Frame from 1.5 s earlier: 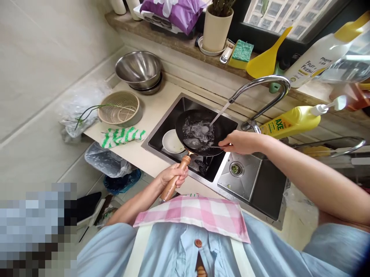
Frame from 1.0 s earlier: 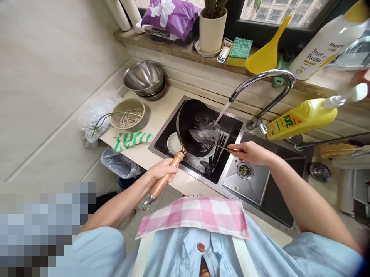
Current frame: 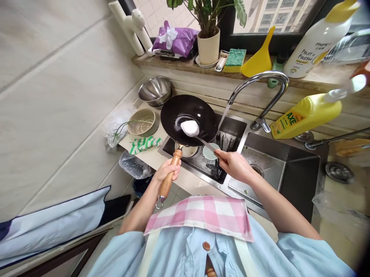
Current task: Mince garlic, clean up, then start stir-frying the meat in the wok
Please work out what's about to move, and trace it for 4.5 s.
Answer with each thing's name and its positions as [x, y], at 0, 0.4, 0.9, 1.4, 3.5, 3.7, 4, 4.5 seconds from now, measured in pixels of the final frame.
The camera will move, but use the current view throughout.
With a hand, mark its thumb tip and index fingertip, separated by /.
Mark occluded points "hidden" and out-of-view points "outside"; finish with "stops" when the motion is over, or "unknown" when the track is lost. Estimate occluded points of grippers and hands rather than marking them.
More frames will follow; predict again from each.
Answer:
black wok with wooden handle: [188, 121] [187, 132] [167, 132] [111, 174] hidden outside outside outside
metal spatula with wooden handle: [205, 142] [192, 146] [179, 151] [179, 151] outside outside outside outside
left hand: [181, 167]/[180, 164] [180, 181]/[182, 178] [163, 191]/[166, 186] [130, 256]/[135, 244] unknown
right hand: [223, 160]/[215, 158] [204, 159]/[202, 158] [246, 130]/[256, 124] [194, 155]/[197, 149] outside outside outside outside

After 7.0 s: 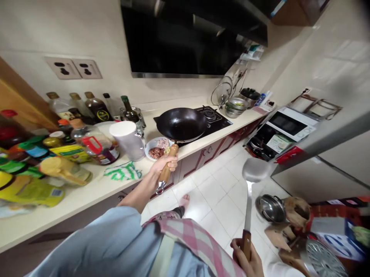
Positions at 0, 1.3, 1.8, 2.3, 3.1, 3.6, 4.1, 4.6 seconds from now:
black wok with wooden handle: [181, 125] [173, 115] [176, 112] stops
metal spatula with wooden handle: [249, 206] [204, 106] [195, 107] [193, 108] [187, 111] [188, 116] stops
left hand: [179, 159]/[176, 157] [198, 122]/[194, 128] [204, 127]/[200, 132] [200, 129]/[199, 133] [198, 131]/[197, 136] [198, 132]/[198, 137] [196, 134]/[197, 139] [197, 135]/[197, 139]
right hand: [232, 231]/[232, 236] [211, 116]/[207, 113] [202, 104]/[199, 106] [197, 108]/[197, 111] [193, 114]/[192, 116] [196, 117]/[195, 122] [206, 133]/[208, 136] [201, 129]/[202, 128]

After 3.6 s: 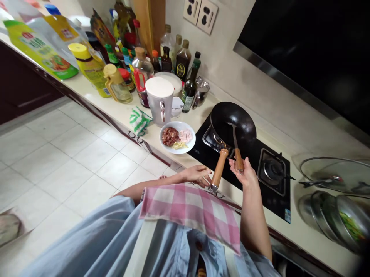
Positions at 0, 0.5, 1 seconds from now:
right hand: [245, 156]/[235, 157] [231, 181]/[231, 186] [236, 169]/[239, 170]

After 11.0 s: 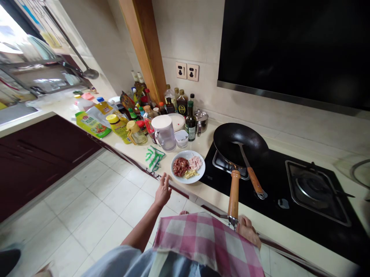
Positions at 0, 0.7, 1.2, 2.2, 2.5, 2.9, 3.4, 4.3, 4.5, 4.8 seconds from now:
metal spatula with wooden handle: [246, 162] [246, 162] [246, 162] [271, 153] [264, 156] [246, 146] [253, 156] [256, 156] [250, 152] [248, 154]
left hand: [169, 189]/[170, 175] [169, 189]/[170, 175] [169, 187]/[169, 177] [239, 193]/[233, 191] [240, 193]/[234, 191] [241, 195]/[233, 193] [240, 194]/[233, 192] [241, 200]/[231, 195] stops

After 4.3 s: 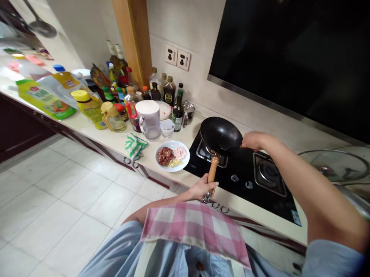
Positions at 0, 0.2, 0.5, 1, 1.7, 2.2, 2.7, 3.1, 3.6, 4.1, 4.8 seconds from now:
metal spatula with wooden handle: [234, 148] [229, 144] [228, 146] [225, 140] [227, 140] [231, 145] [234, 144] [236, 143] [244, 150] [243, 144] [245, 152]
right hand: [241, 147]/[243, 149] [241, 146]/[242, 149] [236, 147]/[238, 150] [231, 145]/[230, 147] [234, 149]/[232, 150] [243, 146]/[246, 150] unknown

